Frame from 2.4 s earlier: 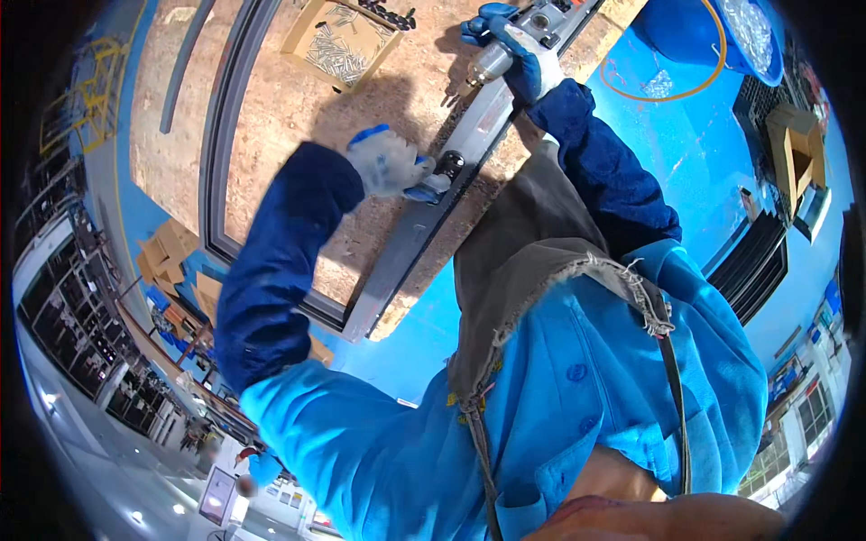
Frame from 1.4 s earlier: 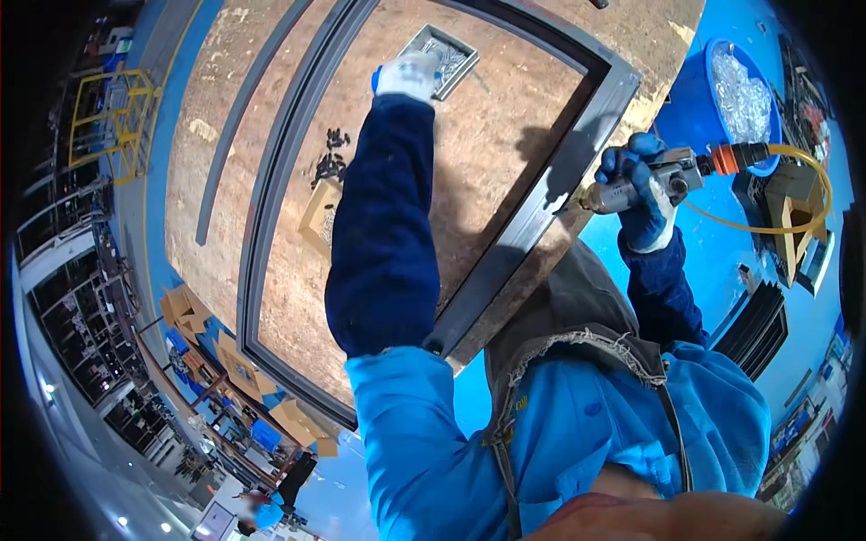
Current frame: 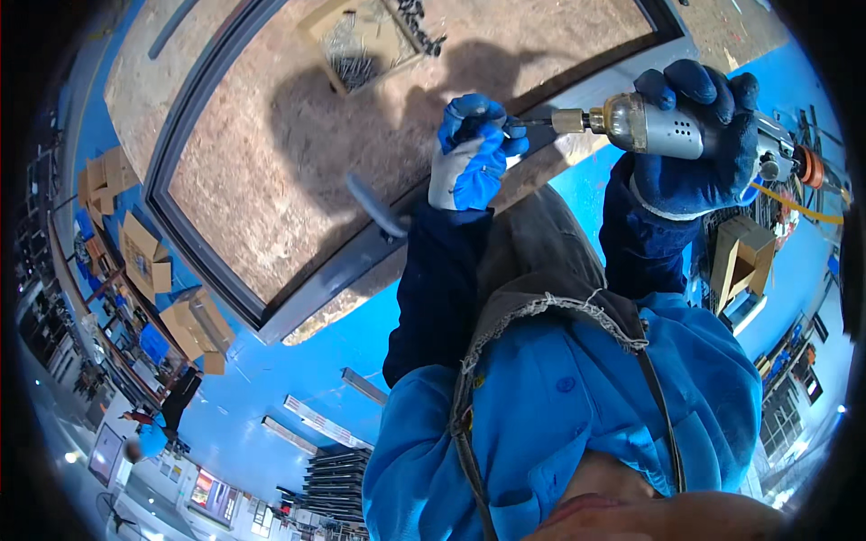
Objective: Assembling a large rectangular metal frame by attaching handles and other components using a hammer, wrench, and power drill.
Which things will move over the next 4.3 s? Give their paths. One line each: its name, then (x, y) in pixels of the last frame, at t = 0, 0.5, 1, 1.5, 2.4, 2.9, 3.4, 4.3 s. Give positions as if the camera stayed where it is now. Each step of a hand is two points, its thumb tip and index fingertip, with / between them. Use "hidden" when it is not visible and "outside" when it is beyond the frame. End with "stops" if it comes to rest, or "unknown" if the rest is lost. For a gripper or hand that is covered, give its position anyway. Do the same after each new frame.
silver pneumatic drill: (690, 133) (580, 301) (582, 268) (492, 274) (450, 265) (443, 267) (443, 259) (470, 302)
small silver screw: hidden (459, 226) (472, 232) (454, 180) (419, 213) hidden hidden (422, 204)
left hand: (488, 125)/(480, 101) (436, 256)/(432, 237) (441, 254)/(444, 228) (439, 198)/(454, 193) (436, 224)/(420, 195) (440, 208)/(429, 189) (440, 209)/(428, 189) (317, 207)/(325, 175)
right hand: (755, 145)/(751, 89) (636, 327)/(644, 278) (625, 257)/(621, 201) (485, 270)/(487, 235) (414, 252)/(421, 218) (405, 260)/(410, 227) (404, 263)/(407, 229) (508, 352)/(473, 293)

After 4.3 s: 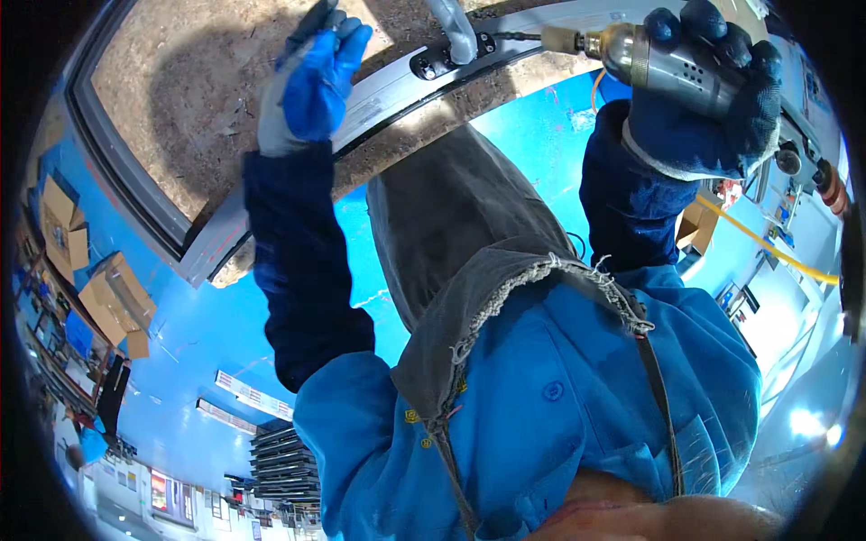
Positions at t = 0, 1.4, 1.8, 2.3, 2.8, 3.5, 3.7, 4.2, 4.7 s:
silver pneumatic drill: (704, 84) (671, 142) (646, 120) (633, 98) (599, 103) hidden hidden hidden hidden
small silver screw: hidden (444, 123) (450, 113) (453, 105) (436, 67) hidden hidden hidden hidden
left hand: (310, 38)/(328, 8) (418, 121)/(433, 109) (431, 121)/(436, 102) (431, 119)/(434, 92) (427, 75)/(453, 69) (418, 106)/(384, 63) (418, 94)/(388, 58) stops

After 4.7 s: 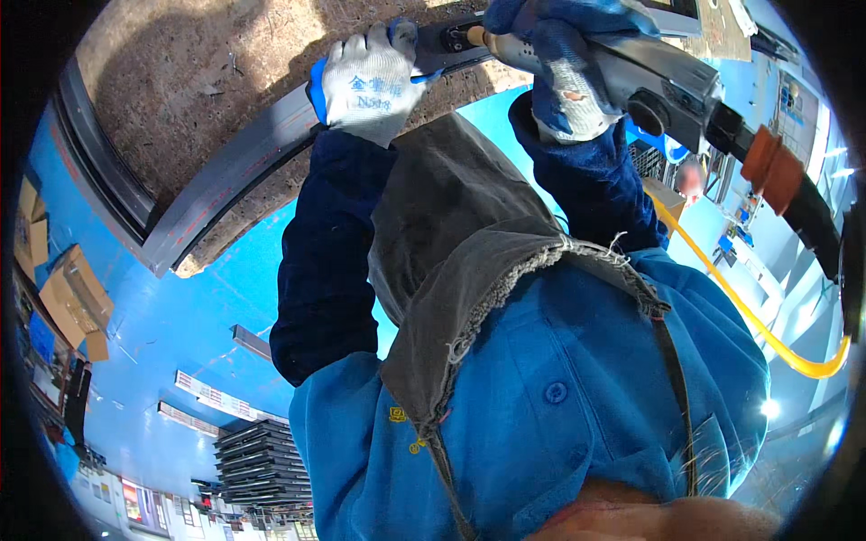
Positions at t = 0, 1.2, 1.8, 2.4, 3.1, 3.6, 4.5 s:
silver pneumatic drill: hidden (707, 30) (708, 9) stops
gray lever handle with black base: (506, 3) (506, 3) (478, 15) (440, 36) (431, 42) (452, 27) outside
left hand: (422, 71)/(400, 31) (387, 97)/(344, 42) (405, 22)/outside (417, 62)/(381, 44) (405, 77)/(377, 48) (461, 31)/(432, 59) (622, 16)/outside

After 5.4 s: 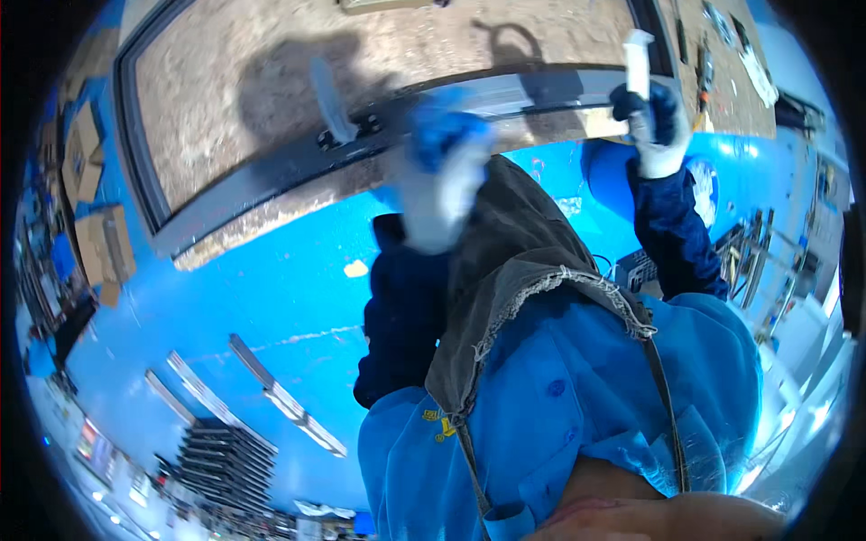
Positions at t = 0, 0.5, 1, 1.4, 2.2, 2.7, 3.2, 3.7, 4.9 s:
white tape roll: (637, 68) (804, 200) (668, 104) (395, 86) (299, 106) (391, 182) (398, 154) (406, 124) (534, 33)
crumpled clear plastic scrap: (440, 119) (726, 188) hidden hidden hidden hidden hidden hidden hidden
left hand: (500, 144)/(493, 121) (727, 231)/(739, 214) (603, 169)/(578, 131) (400, 176)/(315, 191) (315, 142)/(284, 116) (439, 173)/(419, 180) (374, 149)/(324, 145) (361, 125)/(331, 130) (343, 156)/(331, 140)
right hand: (621, 109)/(626, 91) (785, 206)/(795, 197) (642, 147)/(645, 118) (430, 119)/(406, 106) (319, 129)/(300, 120) (394, 144)/(396, 119) (382, 126)/(377, 112) (349, 121)/(344, 96) (531, 20)/outside

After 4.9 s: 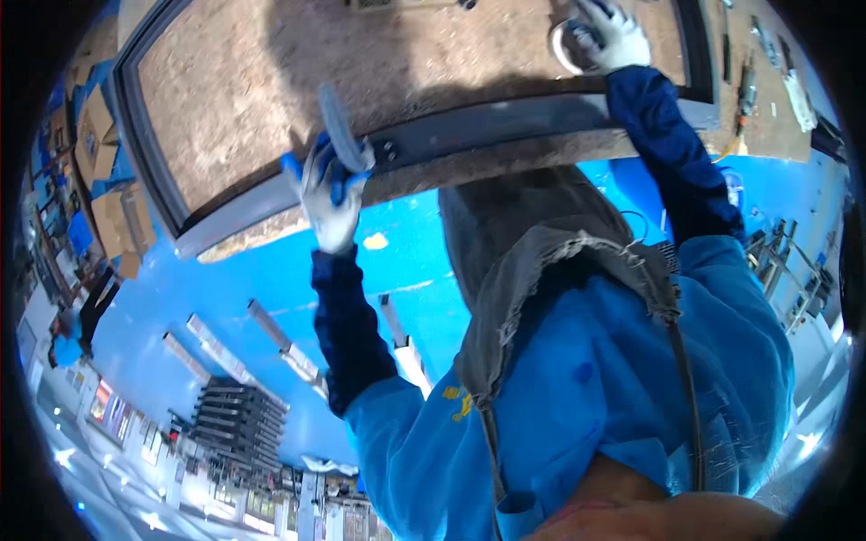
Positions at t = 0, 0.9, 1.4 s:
left hand: (367, 172)/(354, 154) (418, 146)/(350, 180) (443, 129)/(408, 123)
right hand: (575, 32)/(577, 0) (512, 1)/outside (466, 69)/(446, 55)

